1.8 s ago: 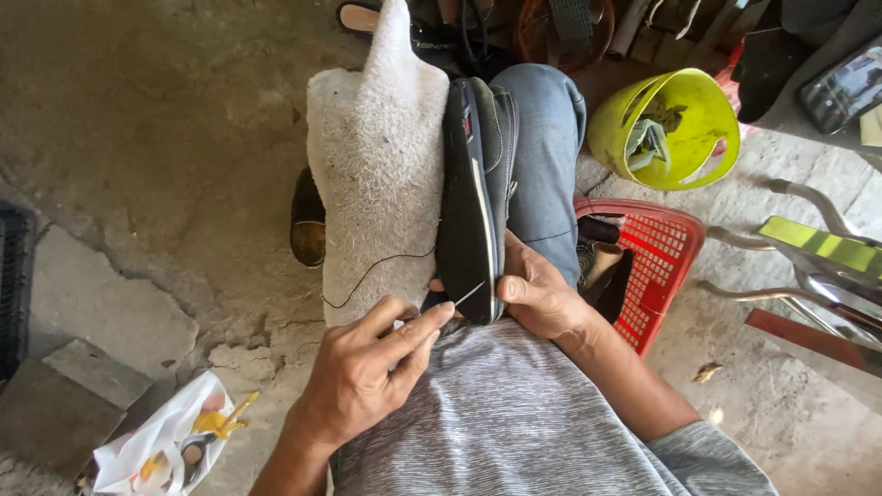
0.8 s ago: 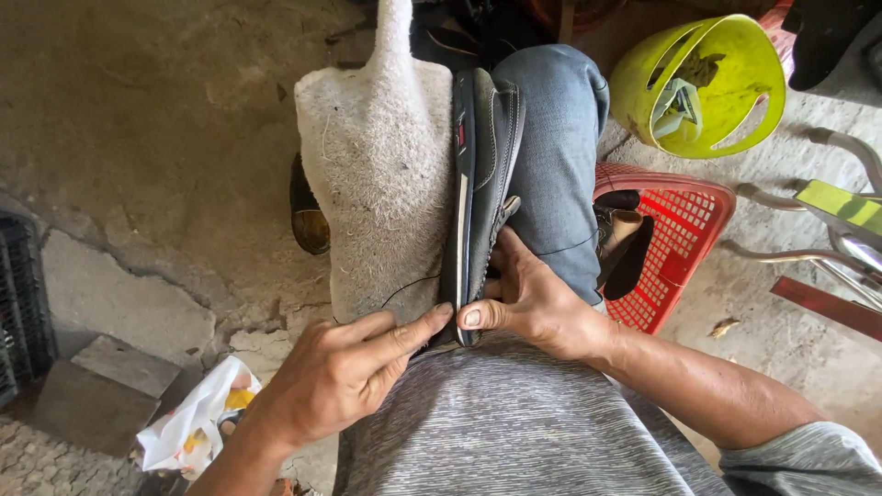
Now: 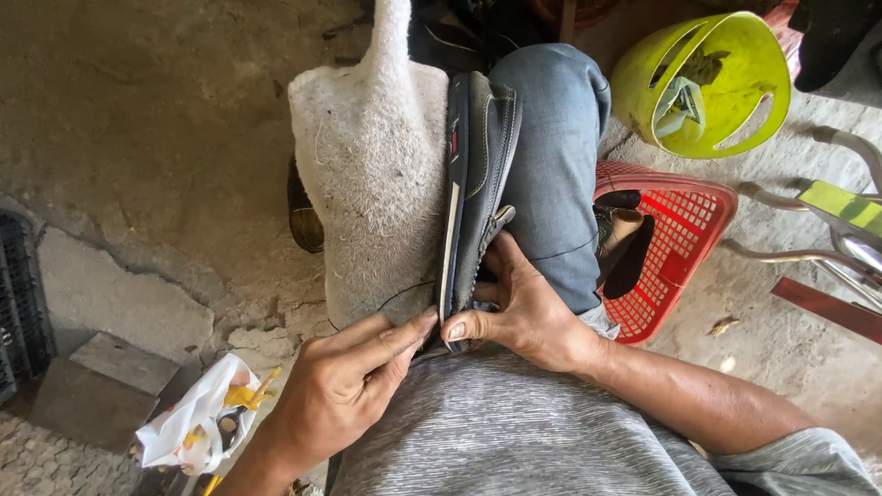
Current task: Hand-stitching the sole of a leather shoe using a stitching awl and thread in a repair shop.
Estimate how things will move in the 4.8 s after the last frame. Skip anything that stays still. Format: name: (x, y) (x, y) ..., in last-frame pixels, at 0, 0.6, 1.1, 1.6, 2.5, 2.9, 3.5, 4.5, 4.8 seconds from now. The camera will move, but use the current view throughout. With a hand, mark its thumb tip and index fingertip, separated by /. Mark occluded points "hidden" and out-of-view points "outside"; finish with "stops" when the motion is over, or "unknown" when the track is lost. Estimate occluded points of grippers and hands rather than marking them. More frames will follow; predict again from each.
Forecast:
dark leather loafer with white sole stripe: (475, 207) (431, 285) (431, 285) (433, 292) (466, 284) (495, 270) (459, 284) (447, 287) (447, 287)
stitching awl: (422, 336) (334, 389) (336, 384) (342, 387) (343, 389) (358, 376) (381, 358) (302, 385) (312, 374)
black stitching thread: (404, 291) (404, 291) (342, 345) (345, 352) (358, 335) (377, 322) (343, 337) (343, 355) (364, 319)
left hand: (413, 352)/(433, 314) (345, 400)/(358, 364) (346, 395)/(360, 362) (361, 403)/(370, 366) (336, 386)/(363, 359) (344, 392)/(362, 358) (375, 373)/(379, 356) (317, 414)/(318, 398) (334, 379)/(339, 376)
right hand: (453, 329)/(457, 242) (712, 167)/(721, 147) (527, 295)/(525, 280) (475, 298)/(462, 290) (471, 335)/(483, 356) (506, 312)/(493, 320) (474, 311)/(492, 319) (521, 254)/(533, 254) (435, 383)/(428, 333)

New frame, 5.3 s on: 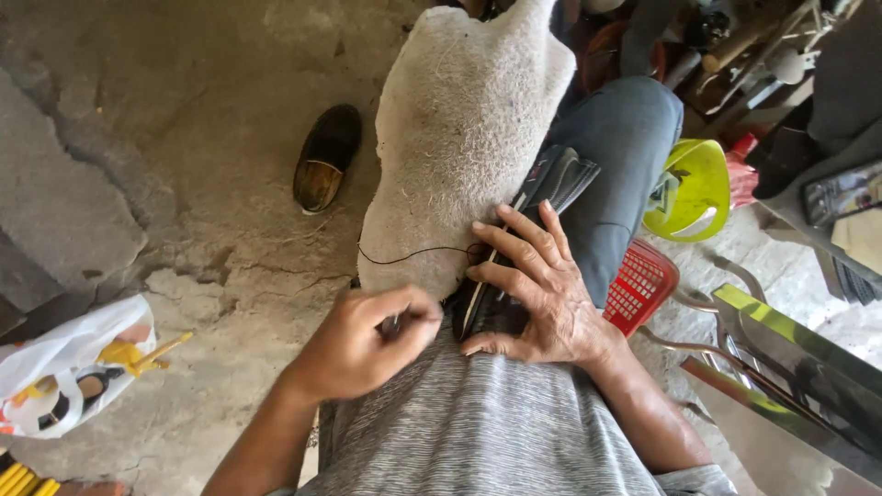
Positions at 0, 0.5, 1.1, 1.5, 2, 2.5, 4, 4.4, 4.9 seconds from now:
stitching awl: (391, 324) (305, 410) (314, 365) (339, 322) (450, 311) (445, 334) (138, 309) (381, 298) (432, 335)
black stitching thread: (418, 252) (419, 254) (429, 248) (431, 259) (441, 228) (431, 241) (435, 300) (461, 266) (417, 254)
left hand: (427, 325)/(429, 329) (382, 376)/(331, 416) (364, 327)/(311, 368) (377, 288)/(337, 326) (462, 279)/(453, 273) (468, 307)/(443, 338) (185, 293)/(178, 297) (405, 280)/(409, 238) (451, 318)/(475, 301)
right hand: (461, 353)/(471, 271) (468, 358)/(477, 286) (571, 279)/(574, 241) (636, 255)/(615, 230) (653, 204)/(668, 178) (497, 296)/(490, 253) (576, 261)/(583, 234) (592, 276)/(593, 286) (710, 174)/(706, 207)

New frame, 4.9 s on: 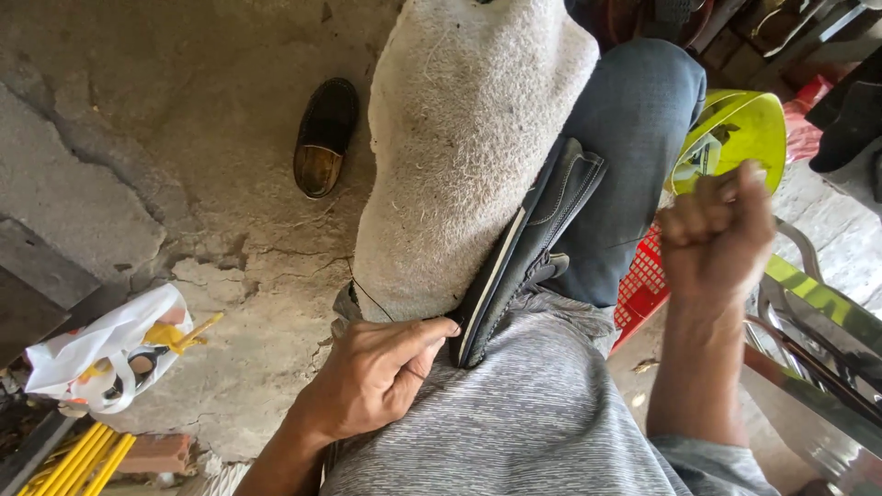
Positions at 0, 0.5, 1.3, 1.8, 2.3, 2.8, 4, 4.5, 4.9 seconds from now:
dark leather loafer with white sole stripe: (524, 251) (532, 242) (546, 272) (659, 340) (660, 338) (652, 337) (644, 329) (660, 340) (700, 355)
stitching awl: (408, 369) (432, 381) (458, 389) (550, 487) (557, 489) (525, 447) (524, 448) (571, 495) (526, 448)
black stitching thread: (375, 303) (379, 307) (410, 288) stops
left hand: (429, 348)/(454, 330) (455, 348)/(471, 324) (514, 381)/(509, 318) (620, 449)/(658, 411) (626, 465)/(654, 409) (596, 439)/(613, 377) (607, 452)/(565, 340) (652, 447)/(620, 365) (589, 415)/(573, 325)
right hand: (739, 174)/(730, 215) (725, 118)/(723, 150) (578, 324)/(606, 246) (642, 367)/(626, 344) (614, 353)/(602, 341) (618, 354)/(599, 343) (608, 356)/(599, 328) (609, 352)/(607, 331) (626, 406)/(630, 367)

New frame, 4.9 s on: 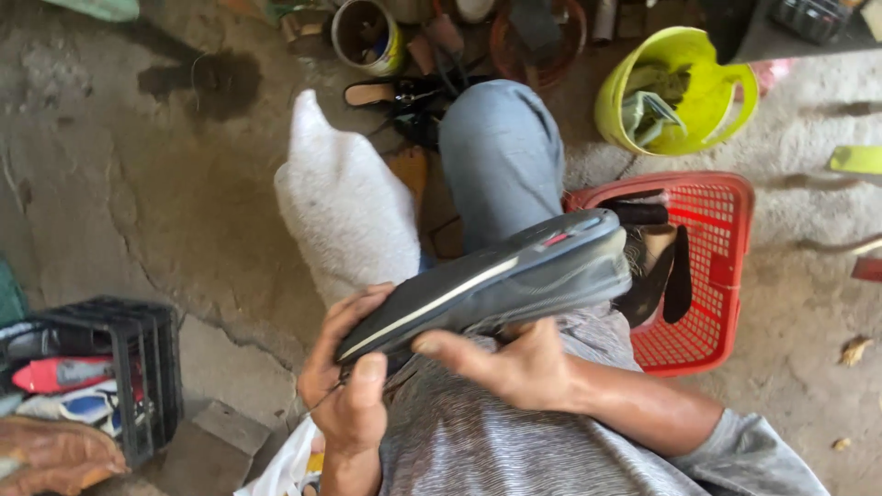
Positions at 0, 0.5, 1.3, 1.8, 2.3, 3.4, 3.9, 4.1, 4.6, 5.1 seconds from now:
dark leather loafer with white sole stripe: (489, 285) (487, 281) (430, 236) (498, 236) (521, 236) (489, 242) (434, 228) (442, 224) (451, 218) (453, 214)
stitching awl: (331, 390) (338, 387) (353, 373) (485, 417) (431, 343) (479, 350) (406, 322) (411, 312) stops
left hand: (375, 356)/(378, 302) (375, 356)/(380, 303) (388, 334)/(353, 294) (535, 365)/(485, 310) (450, 343)/(445, 308) (441, 378)/(474, 351) (391, 355)/(401, 320) (398, 341)/(410, 311) (406, 330)/(414, 300) (404, 325)/(413, 297)
right hand: (426, 344)/(421, 315) (428, 345)/(423, 320) (469, 279)/(477, 228) (554, 278)/(465, 277) (600, 277)/(494, 269) (533, 318)/(466, 287) (433, 301)/(437, 247) (434, 298)/(443, 250) (434, 292)/(444, 248) (432, 291)/(442, 248)

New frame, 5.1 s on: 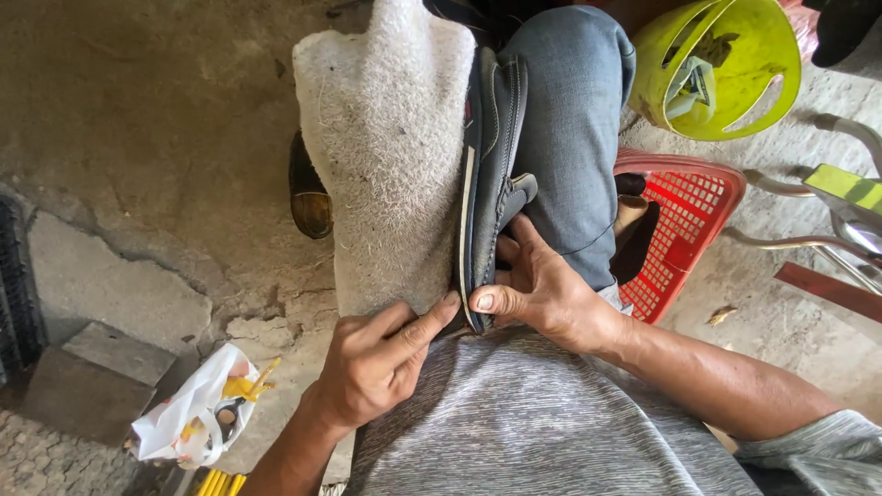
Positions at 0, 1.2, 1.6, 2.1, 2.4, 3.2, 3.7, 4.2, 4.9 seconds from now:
dark leather loafer with white sole stripe: (493, 186) (445, 268) (445, 268) (445, 268) (445, 268) (452, 294) (447, 287) (450, 284) (470, 275)
stitching awl: (438, 317) (366, 361) (351, 359) (348, 353) (353, 345) hidden hidden hidden (377, 354)
black stitching thread: (351, 324) (351, 324) (445, 302) (590, 268) (692, 296) hidden hidden hidden hidden
left hand: (425, 327)/(449, 301) (364, 375)/(377, 350) (357, 372)/(370, 338) (350, 366)/(365, 336) (352, 361)/(364, 333) (352, 359)/(367, 332) (346, 353)/(360, 329) (351, 353)/(365, 328) (384, 373)/(386, 345)
right hand: (477, 298)/(475, 230) (780, 146)/(810, 125) (546, 262)/(537, 253) (600, 284)/(577, 268) (715, 291)/(687, 299) (489, 311)/(469, 321) (482, 307)/(486, 324) (485, 306)/(494, 317) (478, 302)/(475, 305)

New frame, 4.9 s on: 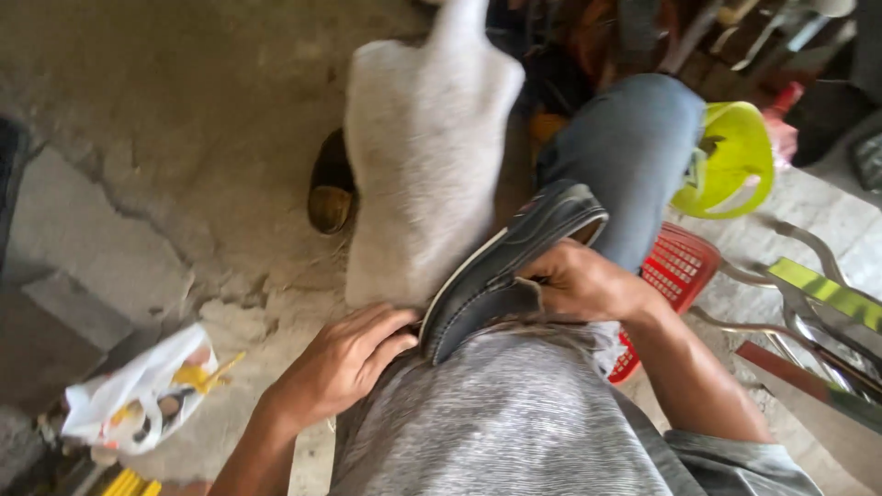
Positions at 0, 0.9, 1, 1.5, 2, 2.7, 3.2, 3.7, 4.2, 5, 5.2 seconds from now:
dark leather loafer with white sole stripe: (507, 273) (503, 269) (509, 270) (488, 272) (487, 279) (501, 275) (513, 272) stops
stitching awl: (409, 328) (294, 325) (287, 331) (317, 328) (367, 324) outside (168, 439) (282, 362) (388, 353) (384, 372) (389, 370)
black stitching thread: hidden (382, 317) (384, 320) (397, 309) (403, 320) (388, 320) (397, 326) (385, 328) (357, 316) (368, 310) (371, 308)
left hand: (415, 345)/(418, 323) (342, 348)/(299, 347) (328, 351)/(287, 348) (354, 331)/(349, 336) (368, 322)/(371, 314) (229, 476)/outside (226, 437)/(219, 439) (335, 364)/(302, 371) (425, 349)/(427, 333) (434, 358)/(421, 325) (426, 342)/(426, 321)
right hand: (512, 297)/(506, 302) (513, 307)/(497, 294) (523, 303)/(512, 283) (523, 286)/(526, 260) (418, 382)/(415, 320) (430, 387)/(428, 327) (566, 307)/(567, 284) (741, 216)/(728, 228) (576, 293)/(576, 251) (450, 393)/(464, 291) (449, 393)/(478, 287)

